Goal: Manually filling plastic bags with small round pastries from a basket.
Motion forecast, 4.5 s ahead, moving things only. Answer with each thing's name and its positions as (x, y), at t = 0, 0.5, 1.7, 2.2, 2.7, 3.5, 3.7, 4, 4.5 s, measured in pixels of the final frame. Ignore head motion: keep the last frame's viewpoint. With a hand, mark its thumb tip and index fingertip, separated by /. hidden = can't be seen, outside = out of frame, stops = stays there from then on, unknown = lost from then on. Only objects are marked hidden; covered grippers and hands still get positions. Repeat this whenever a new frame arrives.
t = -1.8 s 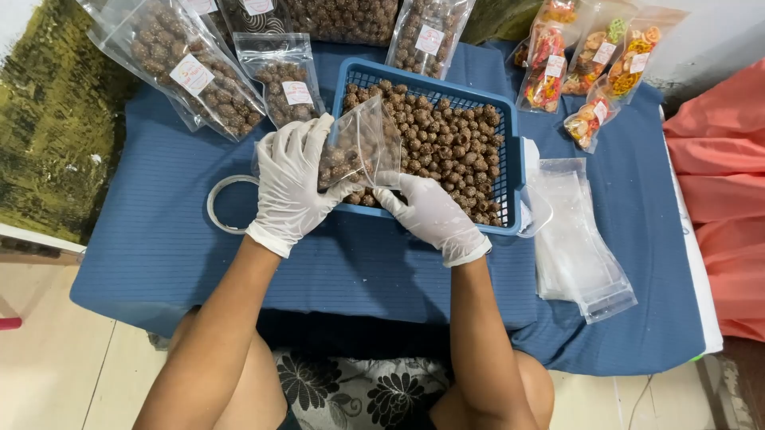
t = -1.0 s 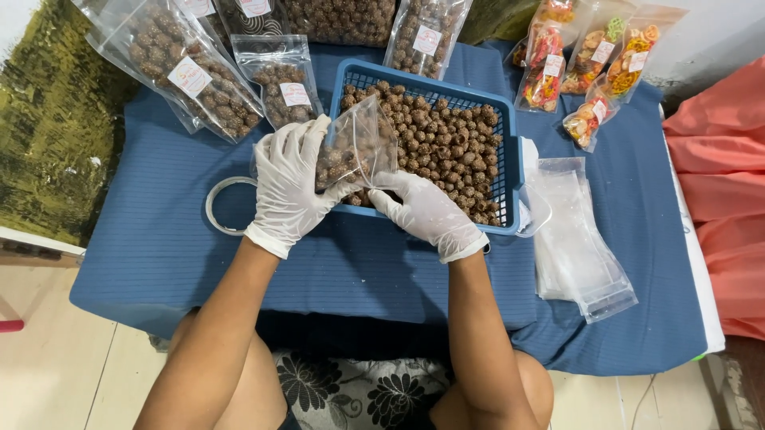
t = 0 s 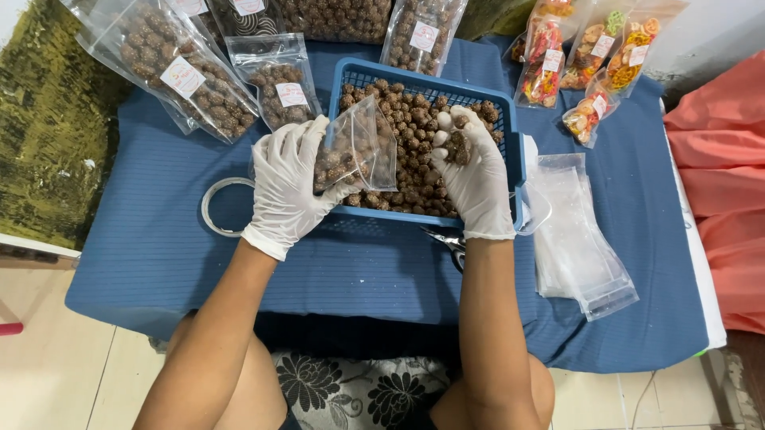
small round brown pastry: (458, 147) (412, 151) hidden hidden hidden hidden hidden hidden hidden
small round brown pastry: hidden hidden hidden hidden hidden (405, 159) (421, 152) (449, 142) (483, 141)
right hand: (463, 123)/(454, 110) (400, 156)/(398, 135) (427, 146)/(430, 123) (384, 154)/(389, 142) (399, 172)/(397, 160) (394, 167)/(405, 140) (415, 152)/(420, 123) (460, 140)/(451, 119) (509, 130)/(471, 132)

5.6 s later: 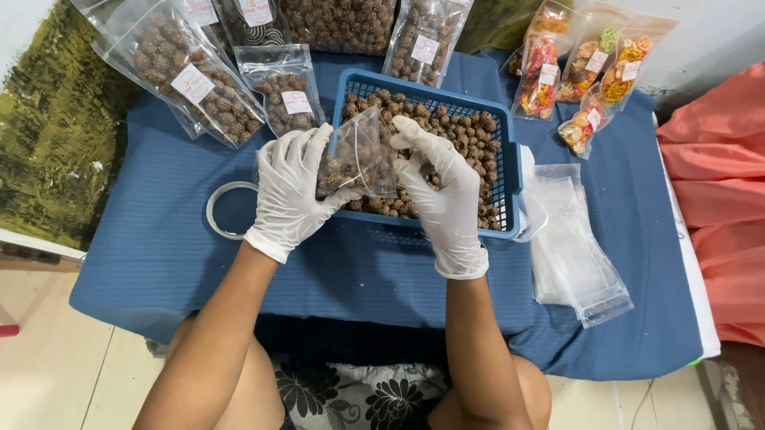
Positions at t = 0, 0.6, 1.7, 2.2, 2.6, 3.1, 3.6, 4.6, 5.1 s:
clear zip bag of pastries: (351, 158) (341, 152) (403, 127) (384, 114) (371, 107) (375, 99) (358, 105) (327, 106) (343, 117)
left hand: (361, 195)/(330, 124) (359, 186)/(317, 130) (381, 201)/(354, 140) (338, 159)/(336, 156) (330, 156)/(327, 153) (338, 162)/(325, 127) (367, 183)/(328, 134) (361, 176)/(316, 114) (314, 161)/(318, 130)
right hand: (389, 156)/(400, 119) (362, 186)/(365, 170) (439, 142)/(434, 143) (406, 160)/(404, 156) (368, 181)/(379, 171) (379, 173)/(378, 165) (390, 164)/(390, 151) (347, 185)/(359, 132) (369, 172)/(371, 153)

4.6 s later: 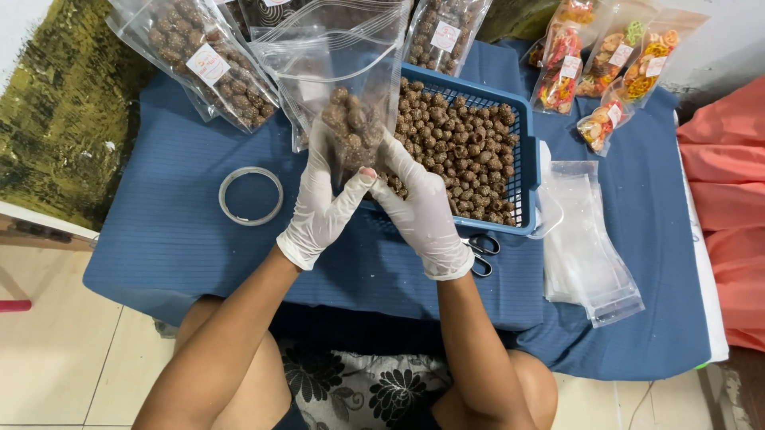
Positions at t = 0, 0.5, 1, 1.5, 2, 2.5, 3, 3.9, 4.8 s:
clear zip bag of pastries: (347, 93) (361, 104) (335, 143) (337, 119) (409, 117) (373, 89) (373, 102) (374, 117) (377, 119)
left hand: (378, 166)/(335, 101) (330, 149)/(335, 117) (383, 171)/(280, 107) (362, 170)/(288, 102) (382, 177)/(280, 80) (275, 99)/(299, 90) (288, 111)/(298, 104) (286, 107)/(303, 101) (289, 113)/(301, 106)
right hand: (363, 175)/(378, 121) (386, 162)/(389, 143) (358, 173)/(361, 159) (377, 169)/(393, 116) (441, 145)/(439, 138) (404, 146)/(417, 116) (403, 179)/(395, 149) (412, 170)/(420, 155) (469, 137)/(462, 119)

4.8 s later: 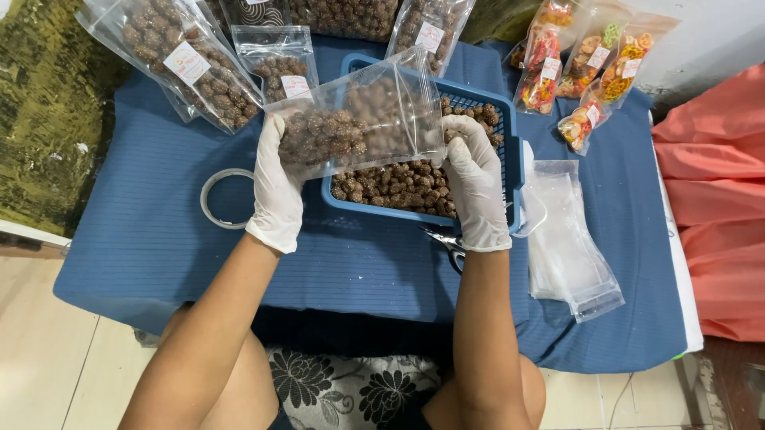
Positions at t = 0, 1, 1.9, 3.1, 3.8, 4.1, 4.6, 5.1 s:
clear zip bag of pastries: (361, 119) (355, 116) (354, 112) (372, 123) (370, 138) (369, 136) (367, 135) (368, 143)
small round brown pastry: hidden hidden hidden hidden (464, 140) (498, 138) (511, 138) (477, 132)
left hand: (271, 113)/(283, 107) (264, 119)/(279, 119) (264, 117)/(278, 115) (296, 126)/(299, 110) (282, 128)/(294, 122) (288, 117)/(300, 113) (293, 113)/(302, 112) (290, 127)/(298, 123)
right hand: (453, 137)/(446, 120) (415, 149)/(399, 139) (413, 156)/(411, 142) (413, 181)/(409, 169) (470, 135)/(463, 120) (497, 141)/(504, 120) (526, 140)/(505, 124) (475, 133)/(494, 113)

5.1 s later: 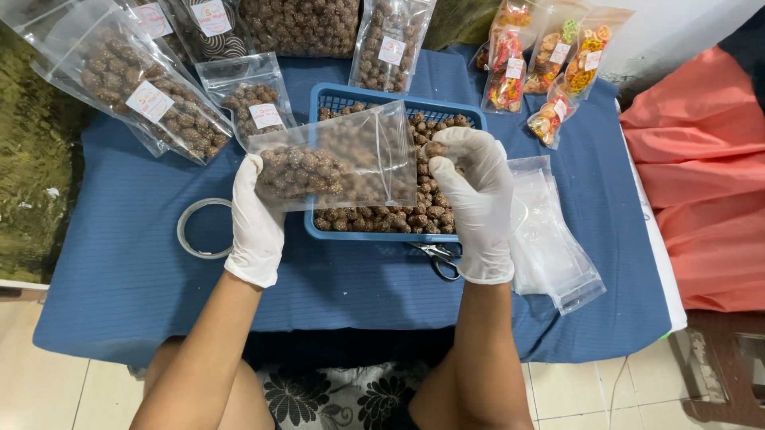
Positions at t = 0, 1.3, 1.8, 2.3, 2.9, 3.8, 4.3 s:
clear zip bag of pastries: (337, 162) (337, 153) (339, 147) (337, 149) stops
small round brown pastry: hidden hidden hidden hidden hidden (428, 161) (441, 151)
right hand: (432, 150)/(448, 130) (368, 169)/(378, 160) (340, 204)/(342, 157) (361, 184)/(369, 161) (394, 176)/(391, 162) (434, 158)/(418, 147) (452, 146)/(427, 146)

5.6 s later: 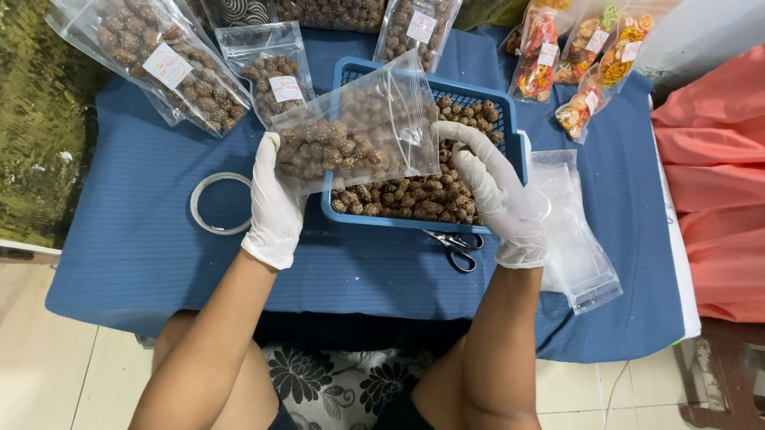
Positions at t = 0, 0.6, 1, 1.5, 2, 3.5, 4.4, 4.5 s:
clear zip bag of pastries: (359, 129) (357, 132) (364, 142) (360, 134) (360, 131) (352, 142) stops
left hand: (267, 134)/(289, 124) (272, 131)/(291, 126) (278, 132)/(290, 123) (277, 127)/(295, 115) (273, 136)/(293, 127) (264, 134)/(284, 125) (263, 142)/(278, 135) (263, 143)/(276, 136)
right hand: (460, 155)/(443, 131) (461, 147)/(473, 117) (463, 138)/(473, 117) (457, 138)/(447, 123) (380, 169)/(383, 160) (460, 126)/(432, 106) (467, 136)/(452, 120) (472, 140)/(462, 126)

